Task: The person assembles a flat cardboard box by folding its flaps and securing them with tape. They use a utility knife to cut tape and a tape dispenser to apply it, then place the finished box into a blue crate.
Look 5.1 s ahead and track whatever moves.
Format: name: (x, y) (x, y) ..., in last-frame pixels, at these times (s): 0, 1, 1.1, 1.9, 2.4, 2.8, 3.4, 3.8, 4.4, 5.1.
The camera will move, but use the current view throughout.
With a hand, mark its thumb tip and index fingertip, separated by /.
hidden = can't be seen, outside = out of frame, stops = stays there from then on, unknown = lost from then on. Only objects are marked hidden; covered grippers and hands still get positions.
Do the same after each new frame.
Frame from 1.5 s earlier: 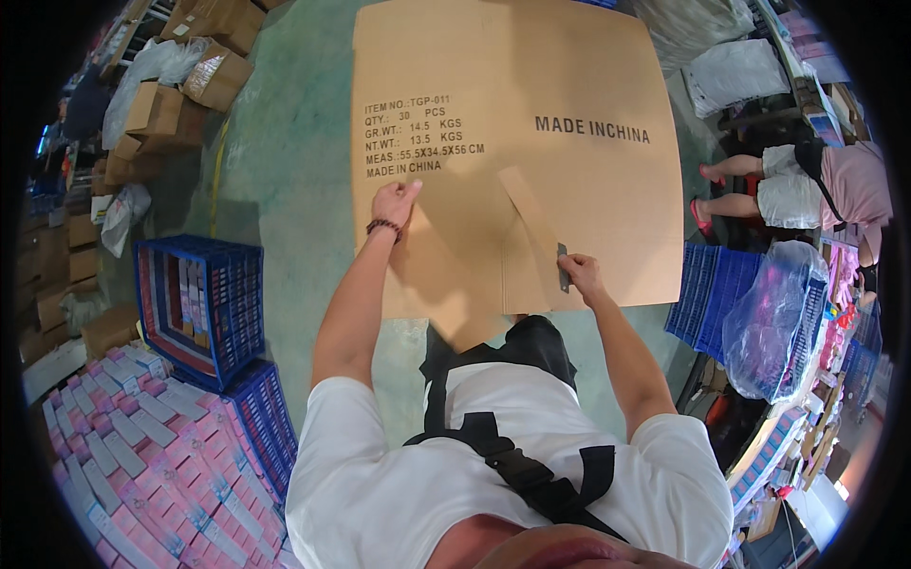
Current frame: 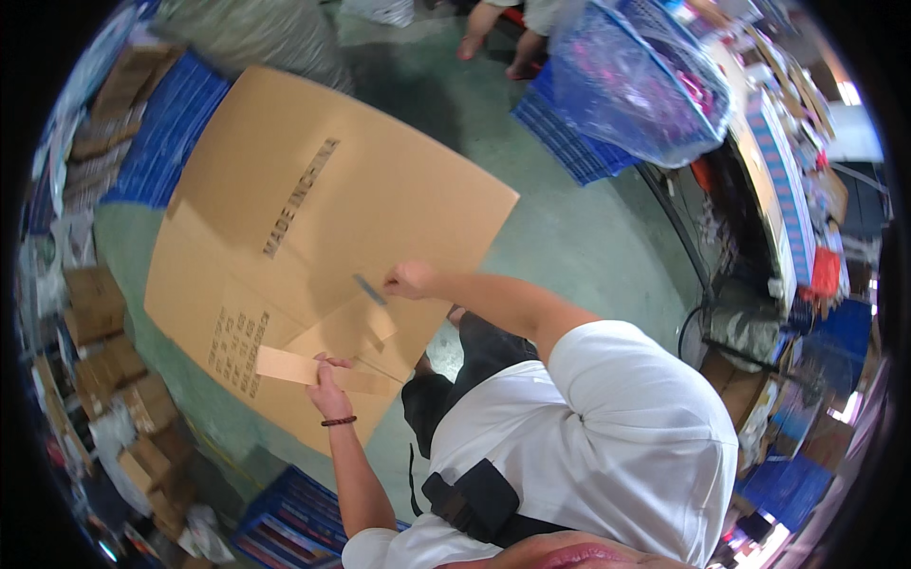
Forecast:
long narrow brown tape strip: (322, 373) (369, 325) (372, 321) (389, 283) (290, 321) (285, 343) (301, 329) (335, 248) (353, 239) (240, 189)
yellow tape backing paper: hidden hidden hidden hidden hidden hidden hidden hidden (330, 229) (315, 355)
left hand: (325, 360)/(327, 352) (419, 318)/(427, 295) (460, 308)/(460, 287) (475, 246)/(469, 240) (377, 280)/(380, 274) (310, 301)/(321, 295) (341, 283)/(350, 273) (310, 235)/(322, 229) (318, 240)/(325, 234) (246, 378)/(252, 375)
right hand: (392, 290)/(391, 285) (491, 299)/(481, 299) (490, 294)/(478, 292) (506, 237)/(497, 240) (408, 267)/(404, 266) (344, 276)/(341, 269) (331, 250)/(327, 247) (336, 216)/(323, 216) (338, 213)/(331, 210) (274, 70)/(265, 67)

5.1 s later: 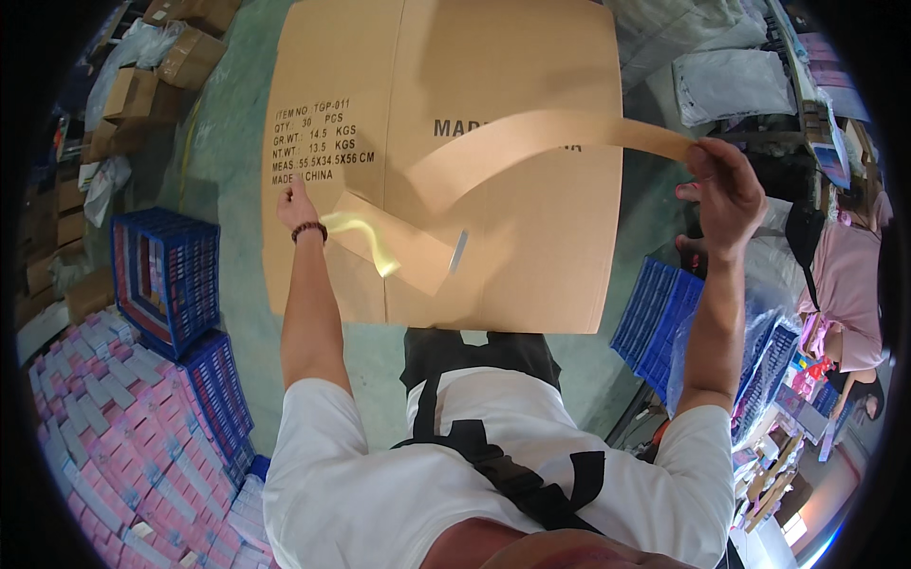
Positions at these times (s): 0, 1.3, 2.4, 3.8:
long narrow brown tape strip: (544, 129) (659, 211) (666, 205) (541, 186)
yellow tape backing paper: (364, 235) (537, 227) (572, 245) (461, 211)
left hand: (295, 178)/(302, 181) (587, 162)/(588, 176) (598, 179)/(608, 179) (471, 178)/(464, 180)
right hand: (695, 154)/(697, 141) (742, 226)/(742, 216) (753, 258)/(751, 249) (622, 201)/(622, 202)

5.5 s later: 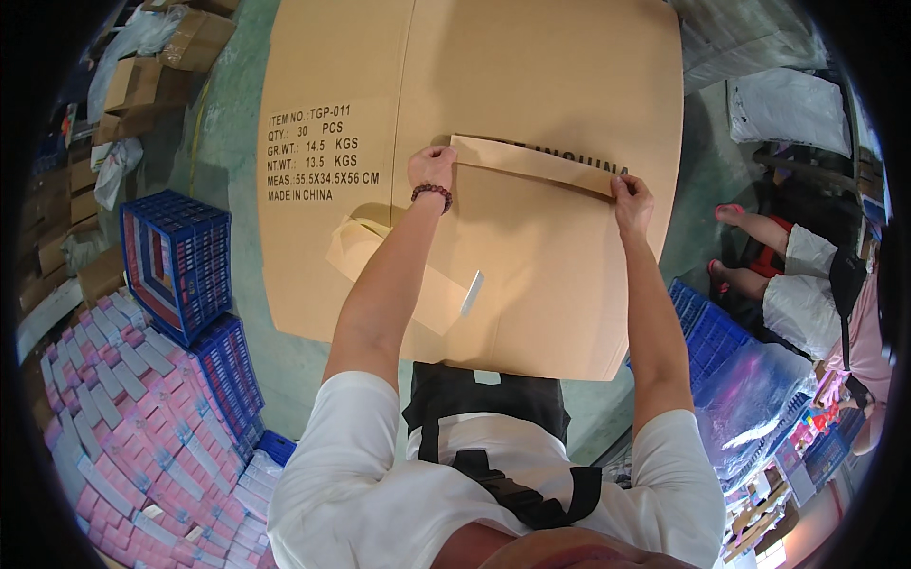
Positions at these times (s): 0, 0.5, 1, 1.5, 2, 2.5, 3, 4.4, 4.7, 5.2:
yellow tape backing paper: (364, 225) (362, 223) (353, 217) (332, 263) (296, 253) (295, 245) (291, 244) (500, 381) (445, 370) (361, 274)
left hand: (452, 148)/(451, 153) (451, 147)/(447, 152) (451, 147)/(445, 153) (434, 155)/(415, 145) (365, 231)/(349, 185) (371, 226)/(354, 184) (369, 220)/(355, 199) (504, 394)/(509, 383) (445, 345)/(449, 339) (372, 270)/(372, 277)
right hand: (616, 177)/(619, 179) (615, 170)/(618, 171) (612, 166)/(615, 168) (638, 169)/(646, 165) (510, 165)/(551, 146) (413, 175)/(428, 135) (654, 222)/(676, 220) (497, 399)/(497, 392) (490, 378)/(482, 374) (471, 291)/(488, 289)

